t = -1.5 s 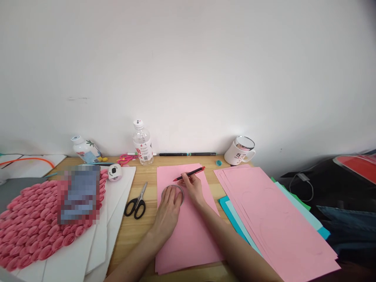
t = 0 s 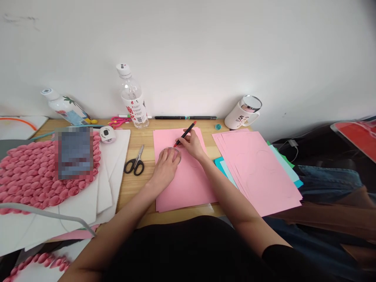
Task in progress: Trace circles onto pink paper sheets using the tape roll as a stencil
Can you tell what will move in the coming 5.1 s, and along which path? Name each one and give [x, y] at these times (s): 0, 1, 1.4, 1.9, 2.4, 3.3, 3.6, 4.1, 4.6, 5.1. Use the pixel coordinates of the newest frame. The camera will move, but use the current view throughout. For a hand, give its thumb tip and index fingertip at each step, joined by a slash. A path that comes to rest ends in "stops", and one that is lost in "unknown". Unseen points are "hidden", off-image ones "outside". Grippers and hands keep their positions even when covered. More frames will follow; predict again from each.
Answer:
red and black pen: [185, 134] [197, 155] [197, 155] [197, 155] [197, 155] [197, 155] [197, 155] [197, 155] [193, 152] [185, 135]
right hand: [179, 138]/[183, 132] [186, 177]/[185, 178] outside [122, 271]/[127, 267] [163, 196]/[159, 199] [192, 179]/[191, 182] [207, 241]/[203, 254] [213, 208]/[207, 217] [190, 153]/[194, 153] [181, 136]/[185, 134]

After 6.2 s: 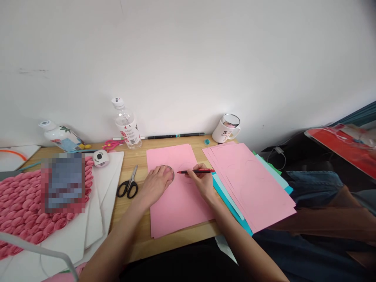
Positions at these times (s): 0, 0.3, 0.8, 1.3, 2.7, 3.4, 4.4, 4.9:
red and black pen: [196, 172] [192, 177] [190, 188] [182, 205] [185, 204] [175, 210] [181, 195] [163, 204]
right hand: [188, 169]/[194, 171] [187, 176]/[183, 175] [184, 186]/[179, 183] [178, 205]/[172, 198] [180, 203]/[173, 197] [173, 209]/[164, 199] [173, 195]/[173, 194] [164, 200]/[156, 202]

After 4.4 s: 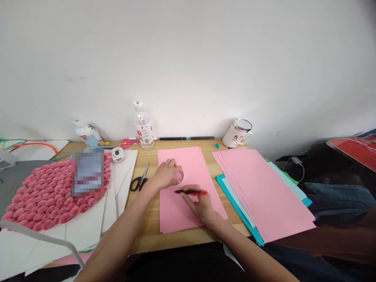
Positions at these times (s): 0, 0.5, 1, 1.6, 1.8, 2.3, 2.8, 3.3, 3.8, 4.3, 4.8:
red and black pen: [190, 192] [172, 199] [189, 197] [201, 168] [190, 153] [154, 166] [152, 164] [168, 152] [183, 153] [200, 165] [205, 217]
thin tape roll: [173, 175] [173, 175] [173, 175] [173, 175] [173, 174] [173, 175] [173, 175] [173, 176] [173, 174] [174, 175] [168, 166]
right hand: [182, 192]/[182, 191] [173, 196]/[166, 198] [187, 196]/[182, 198] [194, 168]/[194, 166] [182, 155]/[183, 154] [153, 175]/[158, 171] [152, 172]/[156, 166] [164, 154]/[170, 152] [181, 153]/[184, 155] [194, 162]/[198, 167] [198, 224]/[197, 220]

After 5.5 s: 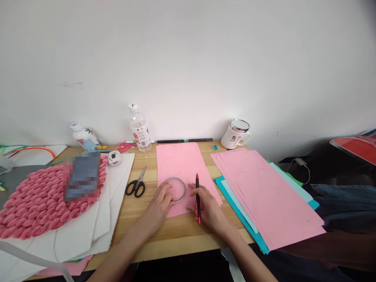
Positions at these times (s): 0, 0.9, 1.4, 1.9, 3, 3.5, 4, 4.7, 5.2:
red and black pen: [198, 198] [196, 200] [205, 176] [177, 163] [182, 164] [198, 171] [202, 179] [204, 193] [202, 222]
left hand: [174, 199]/[173, 205] [173, 206]/[155, 175] [178, 200]/[183, 188] [171, 199]/[184, 190] [169, 200]/[183, 190] [180, 194]/[183, 195] stops
right hand: [191, 205]/[190, 199] [189, 205]/[188, 199] [197, 172]/[190, 172] [170, 165]/[175, 165] [176, 169]/[178, 163] [190, 175]/[195, 171] [194, 176]/[194, 179] [196, 190]/[195, 196] [192, 220]/[188, 215]

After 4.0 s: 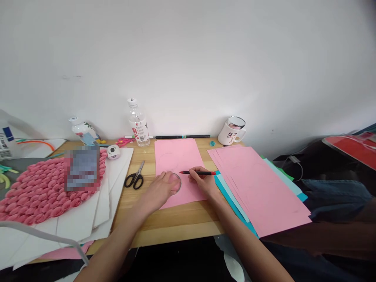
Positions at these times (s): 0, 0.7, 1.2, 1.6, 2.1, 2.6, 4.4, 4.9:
red and black pen: [198, 172] [199, 185] [197, 212] [197, 209] [184, 217] [175, 215] [144, 173] [165, 156]
right hand: [190, 170]/[190, 173] [192, 183]/[191, 188] [187, 209]/[183, 206] [190, 206]/[186, 200] [179, 212]/[174, 208] [169, 210]/[165, 205] [148, 179]/[147, 177] [164, 162]/[165, 160]

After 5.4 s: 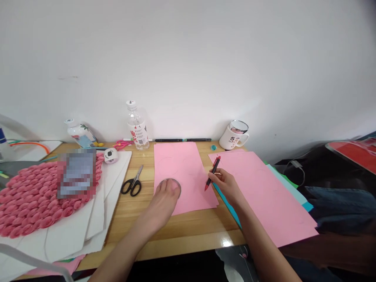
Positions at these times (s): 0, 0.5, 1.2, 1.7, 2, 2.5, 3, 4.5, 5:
red and black pen: [213, 173] [218, 180] [212, 187] [219, 188] [220, 183] [196, 160] [184, 163] [220, 182] [225, 200]
thin tape roll: [169, 190] [171, 189] [166, 187] [191, 187] stops
left hand: [166, 201]/[179, 197] [163, 201]/[174, 200] [166, 192]/[168, 197] [195, 199]/[197, 202] [197, 201]/[197, 201] [189, 199]/[203, 189] [189, 198]/[201, 191] [197, 195]/[199, 194] [195, 195]/[201, 193]
right hand: [208, 172]/[208, 173] [213, 178]/[212, 180] [208, 184]/[206, 185] [217, 185]/[214, 184] [218, 182]/[215, 182] [192, 161]/[195, 162] [183, 167]/[184, 165] [211, 180]/[218, 179] [212, 197]/[214, 196]

